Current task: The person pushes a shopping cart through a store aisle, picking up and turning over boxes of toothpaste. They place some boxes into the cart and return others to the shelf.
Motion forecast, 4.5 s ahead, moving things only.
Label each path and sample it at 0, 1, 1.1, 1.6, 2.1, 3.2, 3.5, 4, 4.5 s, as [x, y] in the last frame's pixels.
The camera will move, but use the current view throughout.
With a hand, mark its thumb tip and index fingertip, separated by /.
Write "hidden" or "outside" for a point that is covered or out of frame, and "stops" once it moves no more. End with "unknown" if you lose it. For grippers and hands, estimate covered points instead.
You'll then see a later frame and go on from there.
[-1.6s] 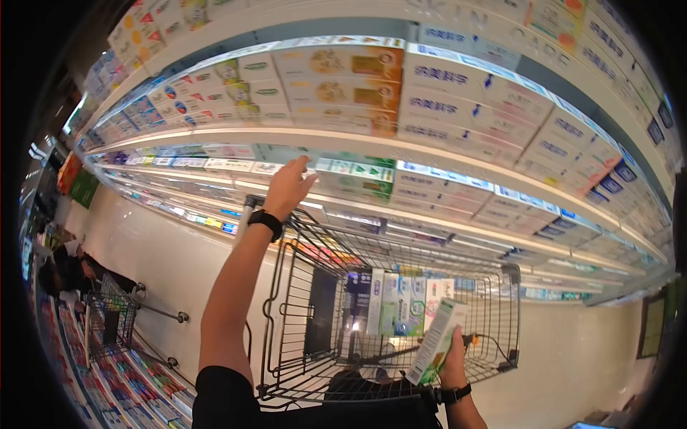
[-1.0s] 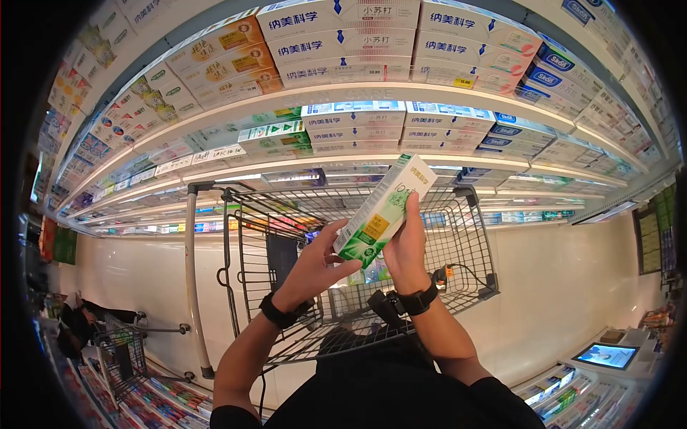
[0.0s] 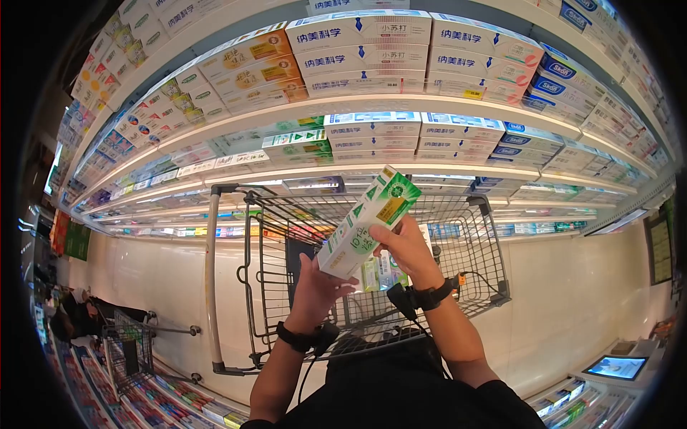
green and white toothpaste box: [368, 223] [264, 132] [268, 133] [279, 131] [285, 131] stops
left hand: [311, 254]/[338, 248] [238, 155]/[233, 134] [243, 153]/[238, 135] [254, 149]/[248, 135] [259, 145]/[255, 134] [261, 144]/[260, 135] [264, 148]/[260, 135] [267, 149]/[259, 135] [267, 148]/[261, 143]
right hand: [372, 229]/[367, 218] [379, 230]/[373, 226] [386, 241]/[380, 237] [378, 259]/[374, 256] [379, 261]/[374, 258] [381, 261]/[377, 259] [380, 262]/[377, 260] [381, 263]/[377, 260] [393, 271]/[388, 267]

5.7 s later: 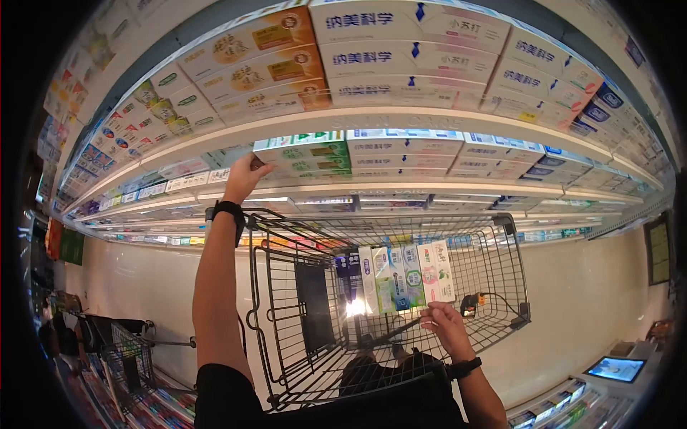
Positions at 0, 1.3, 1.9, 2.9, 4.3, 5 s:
white toothpaste box with leaf print: hidden hidden hidden [404, 339] [197, 422] [208, 397]
white toothpaste box with leaf print: [443, 271] [442, 271] [440, 270] [429, 336] outside [313, 398]
left hand: [269, 167]/[262, 163] [358, 381]/[357, 372] [354, 382]/[357, 373] [358, 409]/[348, 391] [196, 427]/[199, 413] [217, 411]/[213, 385]
right hand: [436, 312]/[429, 305] [442, 270]/[449, 272] [444, 266]/[449, 271] [432, 356]/[416, 324] outside/[294, 422] [322, 420]/[309, 369]

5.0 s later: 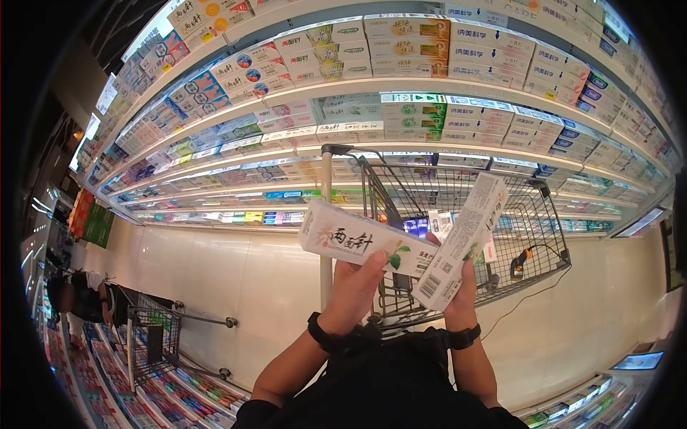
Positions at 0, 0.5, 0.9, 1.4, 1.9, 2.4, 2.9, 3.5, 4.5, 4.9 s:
white toothpaste box with leaf print: [370, 242] [334, 224] [331, 212] [316, 129] [348, 117] [354, 120] [358, 120] stops
white toothpaste box with leaf print: [462, 242] [424, 223] [409, 204] [444, 200] [449, 242] [445, 251] stops
left hand: [381, 253]/[377, 229] [284, 227]/[294, 181] [288, 222]/[299, 197] [290, 149]/[283, 133] [324, 128]/[321, 113] [330, 129]/[329, 113] [332, 133]/[334, 114] [327, 134]/[334, 114] stops
right hand: [472, 259]/[447, 232] [414, 252]/[423, 215] [381, 241]/[403, 208] [410, 223]/[448, 196] [415, 258]/[463, 242] [412, 264]/[460, 253] [414, 267]/[459, 257] [414, 264]/[457, 258] stops

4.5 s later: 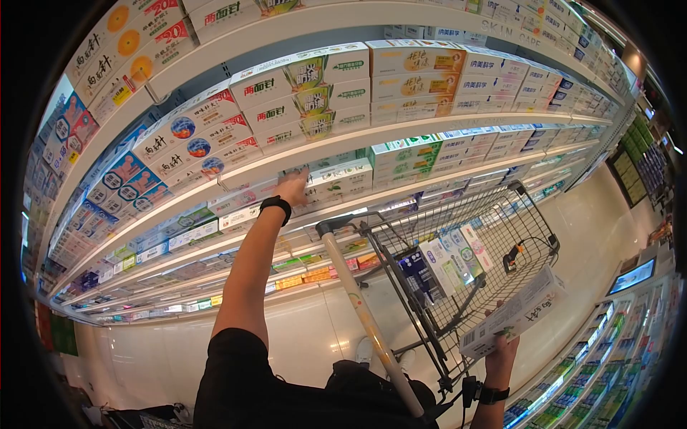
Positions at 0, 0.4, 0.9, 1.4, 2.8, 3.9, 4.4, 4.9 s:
white toothpaste box with leaf print: [513, 313] [512, 313] [485, 332] [415, 285] [332, 164] [337, 161] [340, 162] [325, 163]
left hand: [305, 204]/[305, 174] [304, 204]/[305, 173] [311, 202]/[315, 163] [385, 306]/[406, 250] [308, 187]/[295, 170] [314, 190]/[312, 164] [314, 189]/[314, 163] [271, 207]/[262, 194]
right hand: [504, 338]/[511, 307] [504, 339]/[511, 308] [508, 355]/[516, 327] [438, 310]/[447, 282] [478, 346]/[486, 330] [481, 350]/[486, 337] [479, 348]/[484, 336] [476, 344]/[479, 331]

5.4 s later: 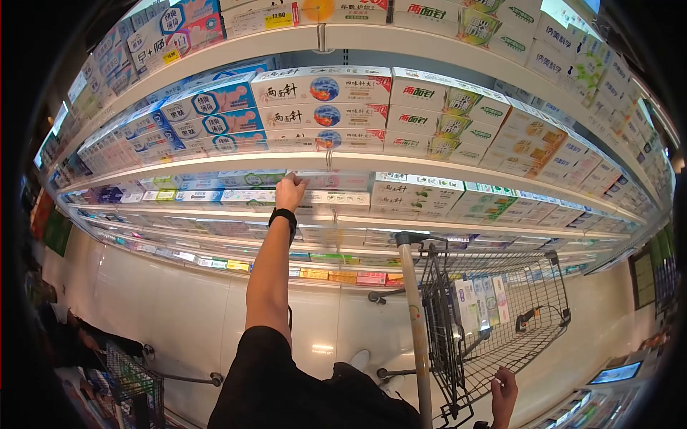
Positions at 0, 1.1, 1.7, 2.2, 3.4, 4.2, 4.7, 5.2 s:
wire shopping cart: [474, 308] [474, 308] [476, 322] [461, 339] [450, 344] [470, 355] [471, 348] [497, 347]
black and orange clamp with cable: [524, 320] [524, 320] [528, 323] [516, 337] [493, 347] [500, 342] [480, 337] [496, 342]
left hand: [306, 181]/[298, 185] [333, 235]/[328, 225] [432, 377]/[411, 345] [396, 408]/[373, 378] [331, 404]/[291, 385] [343, 401]/[314, 387] [333, 398]/[306, 386] [344, 402]/[313, 391]
right hand: [494, 381]/[499, 372] [499, 389]/[503, 382] [495, 385]/[493, 384] [469, 410]/[477, 399] [521, 369]/[517, 365] [538, 364]/[537, 356] [539, 357]/[536, 356] [561, 346]/[558, 348]

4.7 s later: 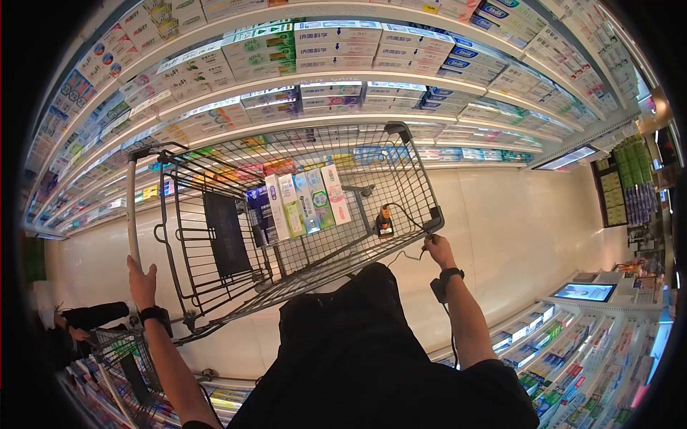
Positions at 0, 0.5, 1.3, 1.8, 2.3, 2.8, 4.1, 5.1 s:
wire shopping cart: [292, 214] [307, 207] [304, 221] [370, 220] [388, 237] [388, 237] [527, 182] [525, 175]
black and orange clamp with cable: [384, 221] [405, 217] [326, 264] [387, 255] hidden hidden [517, 218] [531, 188]
left hand: [150, 266]/[127, 253] [154, 268]/[130, 256] [216, 282]/[195, 250] [291, 283]/[271, 247] [263, 256]/[235, 224] [233, 202]/[223, 134] [448, 182]/[462, 161] [466, 189]/[480, 191]
right hand: [425, 240]/[424, 240] [437, 223]/[436, 226] [374, 263]/[375, 265] [401, 270]/[403, 268] [439, 270]/[443, 253] [221, 292]/[228, 256] [492, 235]/[492, 241] [520, 257]/[515, 262]

